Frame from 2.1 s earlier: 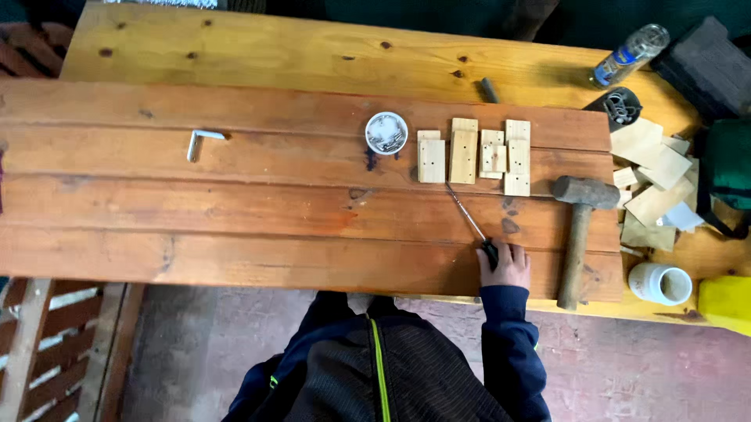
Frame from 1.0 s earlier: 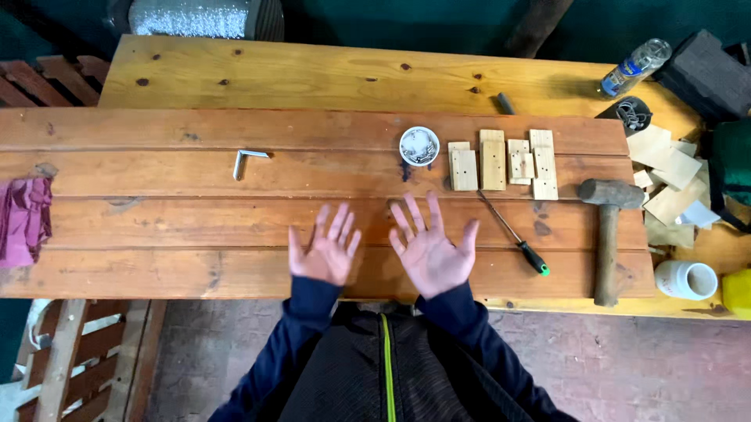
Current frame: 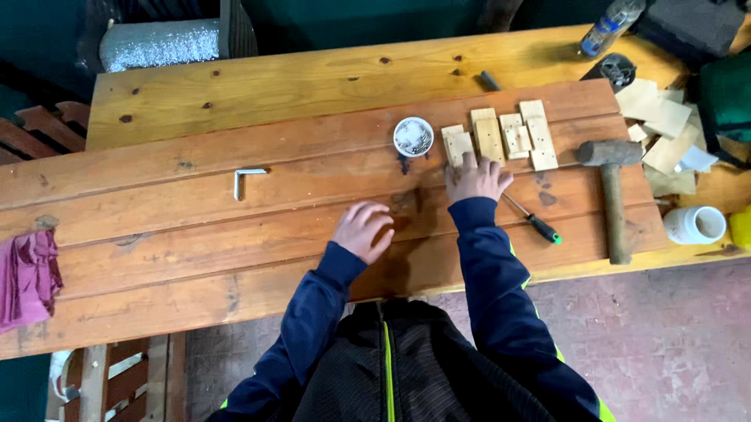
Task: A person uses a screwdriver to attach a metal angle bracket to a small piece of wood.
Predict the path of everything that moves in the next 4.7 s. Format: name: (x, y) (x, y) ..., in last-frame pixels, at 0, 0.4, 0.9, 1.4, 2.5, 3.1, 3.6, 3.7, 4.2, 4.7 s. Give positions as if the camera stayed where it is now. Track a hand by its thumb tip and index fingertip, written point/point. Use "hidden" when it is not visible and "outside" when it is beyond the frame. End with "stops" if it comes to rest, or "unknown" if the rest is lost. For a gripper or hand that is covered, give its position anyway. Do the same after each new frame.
small wood block with holes: (460, 150) (451, 163) (372, 224) hidden (361, 218) (377, 216) stops
metal angle bracket: (243, 176) (243, 176) (243, 176) (238, 175) (356, 218) (366, 224) (366, 222) (365, 223) (367, 222) (369, 217)
left hand: (392, 232)/(391, 222) (405, 227)/(405, 209) (366, 243)/(354, 223) (254, 196)/(225, 188) (346, 229)/(347, 218) (363, 230)/(358, 217) (361, 226)/(355, 216) (361, 228)/(352, 217) (381, 237)/(372, 222) (377, 228)/(376, 220)
right hand: (449, 172)/(467, 159) (451, 188)/(465, 176) (388, 236)/(386, 222) (260, 178)/(255, 165) (364, 221)/(360, 213) (378, 227)/(378, 223) (378, 227)/(378, 221) (377, 227)/(378, 222) (381, 231)/(382, 224) (414, 134)/(411, 132)

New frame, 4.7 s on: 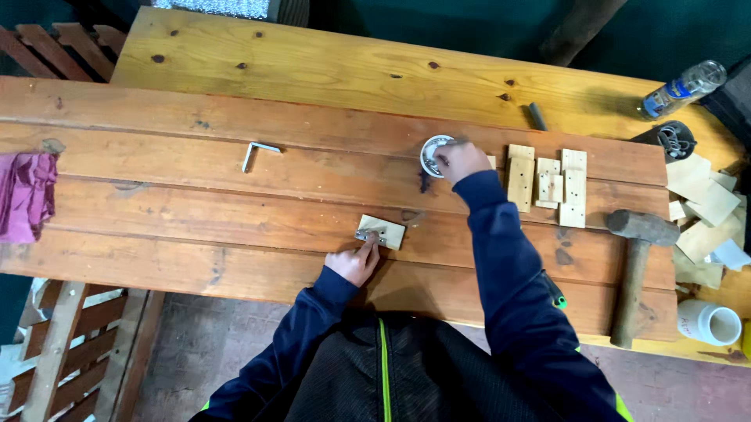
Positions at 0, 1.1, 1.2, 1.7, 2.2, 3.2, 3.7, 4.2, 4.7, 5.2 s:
black and green screwdriver: (546, 281) (546, 281) (546, 281) (546, 281) (529, 259) (402, 246) (397, 248) (394, 247) (375, 240) (381, 241)
right hand: (440, 157)/(438, 154) (381, 239)/(381, 234) (379, 241)/(378, 236) (381, 239)/(384, 235) (530, 282)/(554, 264) (407, 240)/(419, 240) (405, 242)/(415, 242) (398, 242)/(406, 240) (387, 241)/(385, 229) (386, 237)/(387, 220)

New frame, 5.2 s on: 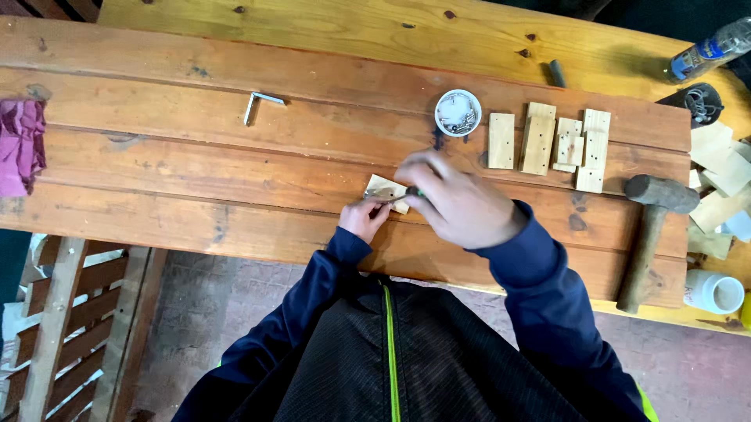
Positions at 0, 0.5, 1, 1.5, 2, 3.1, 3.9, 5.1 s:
black and green screwdriver: (408, 193) (412, 197) (415, 199) (430, 196) (423, 197) (394, 203) (407, 219) (509, 201)
right hand: (409, 193)/(411, 174) (407, 201)/(421, 181) (391, 197)/(416, 180) (418, 176)/(462, 186) (424, 196)/(430, 182) (425, 206)/(416, 198) (420, 204)/(418, 209) (479, 203)/(496, 197)

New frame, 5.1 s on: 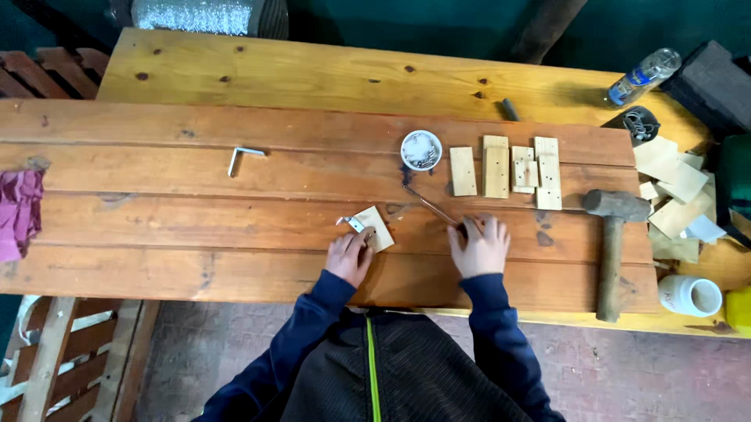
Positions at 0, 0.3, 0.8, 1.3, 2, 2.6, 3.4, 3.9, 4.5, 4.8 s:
black and green screwdriver: (447, 218) (419, 234) stops
metal angle bracket: (354, 224) (354, 225) (359, 222) (369, 226) (368, 230) (367, 229) (369, 232) (367, 224) stops
small metal screw: hidden hidden hidden hidden hidden (371, 223) (371, 223) (372, 222) (375, 254) (375, 241)
left hand: (369, 247)/(369, 233) (375, 248)/(344, 239) (372, 244)/(360, 228) (379, 246)/(362, 224) (376, 248)/(359, 213) (377, 248)/(359, 213) (378, 248)/(361, 216) (354, 234)/(341, 209) (330, 256)/(334, 254) (363, 254)/(364, 252)
right hand: (450, 229)/(464, 223) (424, 160)/(427, 162) (405, 169)/(407, 163) (380, 218)/(381, 215) (369, 228)/(366, 224) (368, 227)/(369, 222) (359, 222)/(367, 220) (372, 224)/(371, 221) (380, 256)/(375, 255) (365, 261)/(362, 253)

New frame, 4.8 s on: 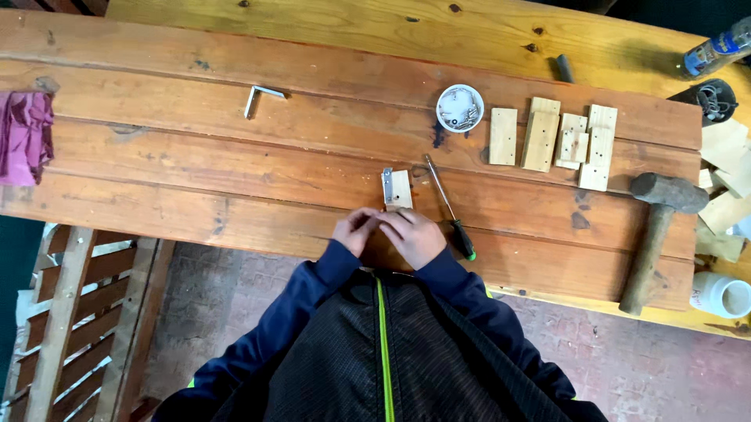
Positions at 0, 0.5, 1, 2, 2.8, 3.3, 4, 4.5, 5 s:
black and green screwdriver: (451, 211) (451, 211) (451, 211) (451, 211) (451, 211) (451, 211) (451, 211) (453, 212) (405, 194)
small metal screw: (393, 205) (395, 183) (390, 178) (391, 180) (389, 184) stops
left hand: (378, 216)/(380, 214) (375, 194)/(370, 165) (371, 188)/(378, 177) (381, 184)/(378, 179) (382, 186)/(379, 178) (387, 191)/(381, 183) stops
right hand: (380, 225)/(378, 216) (398, 183)/(395, 181) (391, 182)/(388, 178) (393, 183)/(392, 180) (387, 187)/(389, 182) (388, 186)/(394, 184) (390, 188)/(396, 186) (463, 242)/(480, 231) (420, 183)/(426, 177)

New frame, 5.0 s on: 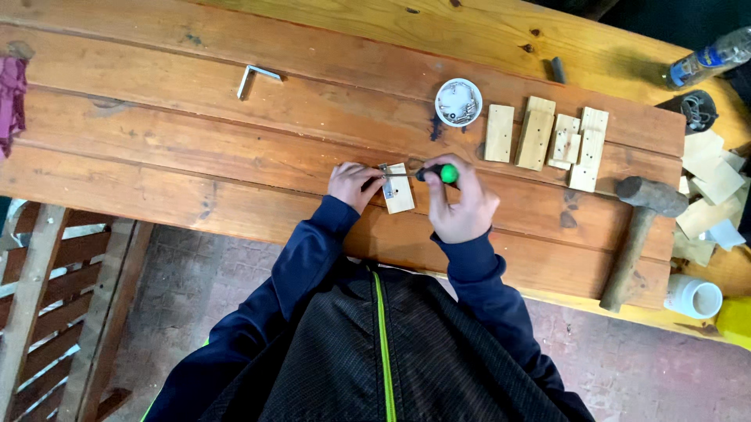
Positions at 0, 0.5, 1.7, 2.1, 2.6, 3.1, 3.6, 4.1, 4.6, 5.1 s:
black and green screwdriver: (422, 175) (415, 169) (403, 164) (411, 164) (412, 176) (416, 176) (410, 166) (411, 155) (407, 157) (405, 160)
right hand: (429, 168)/(436, 163) (427, 160)/(432, 157) (390, 165)/(429, 161) (418, 169)/(412, 159) (416, 183)/(405, 168) (414, 182)/(408, 159) (411, 177)/(406, 149) (418, 167)/(408, 157) (412, 173)/(402, 156) (399, 159)/(422, 152)

